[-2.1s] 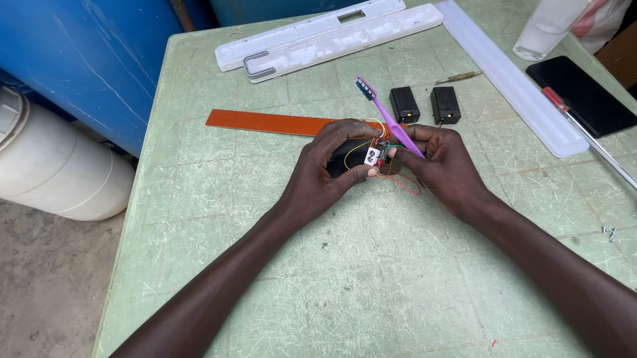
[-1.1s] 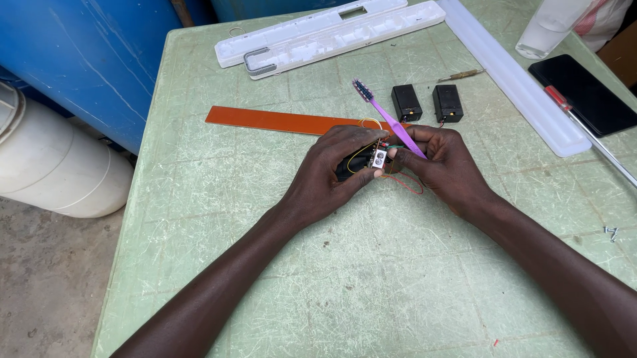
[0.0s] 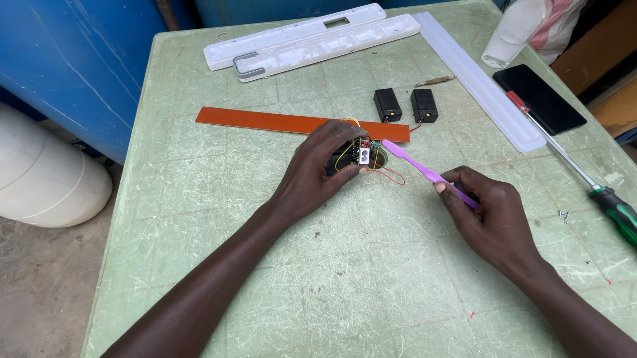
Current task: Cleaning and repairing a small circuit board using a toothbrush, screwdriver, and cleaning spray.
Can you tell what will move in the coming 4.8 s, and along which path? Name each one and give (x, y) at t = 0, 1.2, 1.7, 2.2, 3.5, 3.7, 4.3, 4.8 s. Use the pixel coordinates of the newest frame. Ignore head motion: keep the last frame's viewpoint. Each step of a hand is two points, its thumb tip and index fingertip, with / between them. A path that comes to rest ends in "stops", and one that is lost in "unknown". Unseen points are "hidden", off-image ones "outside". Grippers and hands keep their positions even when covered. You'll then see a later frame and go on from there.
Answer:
purple toothbrush: (426, 172) (451, 131) stops
red-handled screwdriver: (530, 116) (530, 116) (532, 125) (587, 123) (419, 151) (421, 187) (411, 217) (406, 219)
left hand: (367, 168)/(367, 135) (365, 167)/(363, 139) (363, 169)/(360, 136) (362, 168)/(361, 136) (359, 162)/(355, 137) (360, 163)/(355, 136) (358, 162)/(352, 132) (356, 159)/(354, 134)
right hand: (439, 187)/(436, 193) (539, 125)/(530, 122) (550, 149)/(562, 158) (587, 105)/(587, 122) (376, 155)/(368, 159) (375, 165)/(369, 168) (376, 175)/(369, 174) (374, 180)/(366, 173)

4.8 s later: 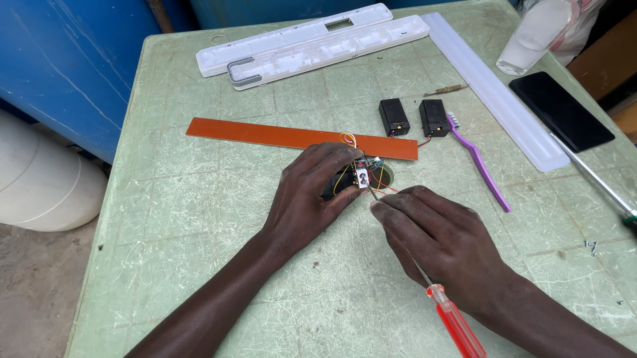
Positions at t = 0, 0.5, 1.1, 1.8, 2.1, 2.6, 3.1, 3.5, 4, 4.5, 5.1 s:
red-handled screwdriver: (428, 282) (426, 287) (425, 277) (429, 272) (435, 266) (426, 269) (420, 275) (415, 279) (420, 300) (433, 283) (423, 273)
right hand: (385, 216)/(376, 209) (387, 217)/(375, 211) (384, 217)/(370, 207) (386, 211)/(364, 204) (385, 209)/(370, 205) (386, 206)/(366, 202) (387, 217)/(365, 203) (382, 211)/(364, 207) (376, 226)/(359, 225) (387, 208)/(371, 212) (385, 207)/(366, 206)

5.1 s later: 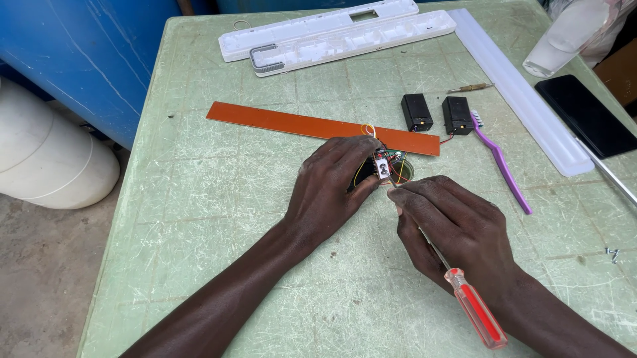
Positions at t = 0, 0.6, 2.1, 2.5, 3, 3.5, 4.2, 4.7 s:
red-handled screwdriver: (447, 266) (458, 256) (440, 257) (453, 248) (442, 261) (483, 325) (540, 155) (527, 167)
right hand: (410, 199)/(392, 197) (410, 201)/(388, 192) (406, 200)/(386, 194) (404, 197)/(388, 188) (406, 203)/(387, 204) (429, 243)/(406, 244) (534, 172)/(556, 196) (516, 89)/(508, 81)

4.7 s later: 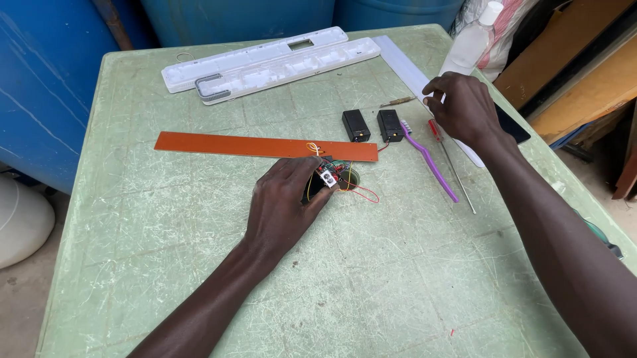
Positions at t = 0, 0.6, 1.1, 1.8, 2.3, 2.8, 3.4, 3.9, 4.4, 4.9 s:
small brown metal-tipped pick tool: (398, 101) (420, 75) (370, 179) (346, 201) (340, 206) (342, 202) (349, 219) (333, 258) (360, 200) (348, 200)
right hand: (430, 100)/(424, 94) (418, 77)/(420, 85) (358, 189)/(365, 178) (339, 198)/(356, 207) (329, 203)/(345, 212) (335, 198)/(341, 203) (338, 218)/(350, 217) (325, 267)/(336, 265) (359, 205)/(363, 198) (350, 201)/(341, 204)

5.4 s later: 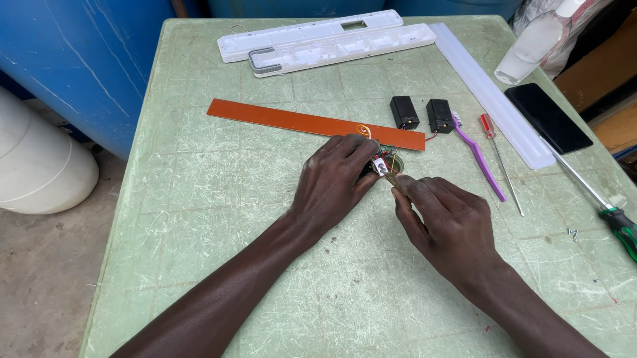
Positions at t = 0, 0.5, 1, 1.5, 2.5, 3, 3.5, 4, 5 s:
small brown metal-tipped pick tool: (395, 184) (384, 184) (385, 185) (392, 183) (389, 179) (387, 188) (396, 182) (389, 183) (416, 178)
right hand: (397, 188)/(394, 187) (389, 194)/(383, 188) (395, 208)/(387, 194) (395, 197)/(394, 185) (407, 198)/(388, 186) (396, 202)/(387, 200) (398, 193)/(396, 191) (398, 194)/(388, 191) (415, 186)/(406, 184)

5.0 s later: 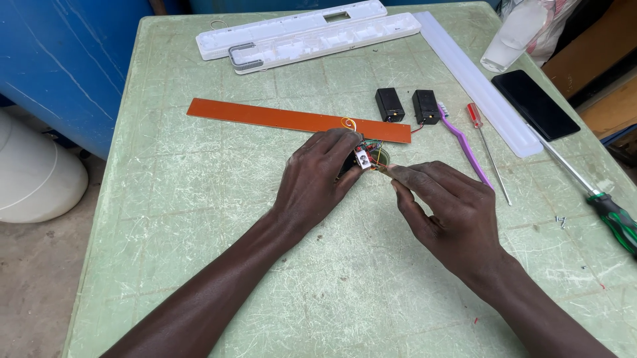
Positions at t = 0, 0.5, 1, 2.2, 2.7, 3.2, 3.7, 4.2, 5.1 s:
small circuit board with white socket and wires: (363, 157) (371, 162) (369, 159) (372, 160) (367, 144) (372, 142) (374, 142) (370, 141) (367, 144)
purple toothbrush: (464, 143) (464, 143) (464, 143) (464, 143) (464, 143) (461, 141) (468, 133) (437, 160) (409, 173)
small brown metal-tipped pick tool: (390, 173) (440, 171) (433, 190) (383, 170) (479, 114) (463, 119) stops
left hand: (359, 167)/(363, 140) (368, 170)/(370, 145) (369, 167)/(368, 140) (373, 170)/(368, 149) (368, 157)/(370, 124) (379, 156)/(374, 122) (385, 155)/(374, 129) (382, 152)/(370, 131) (379, 156)/(368, 127)
right hand: (396, 180)/(386, 179) (448, 195)/(444, 187) (453, 213)/(436, 196) (392, 183)/(387, 179) (474, 117)/(474, 110) (464, 159)/(467, 149) (492, 142)/(479, 139) (450, 180)/(445, 191) (437, 202)/(416, 172)

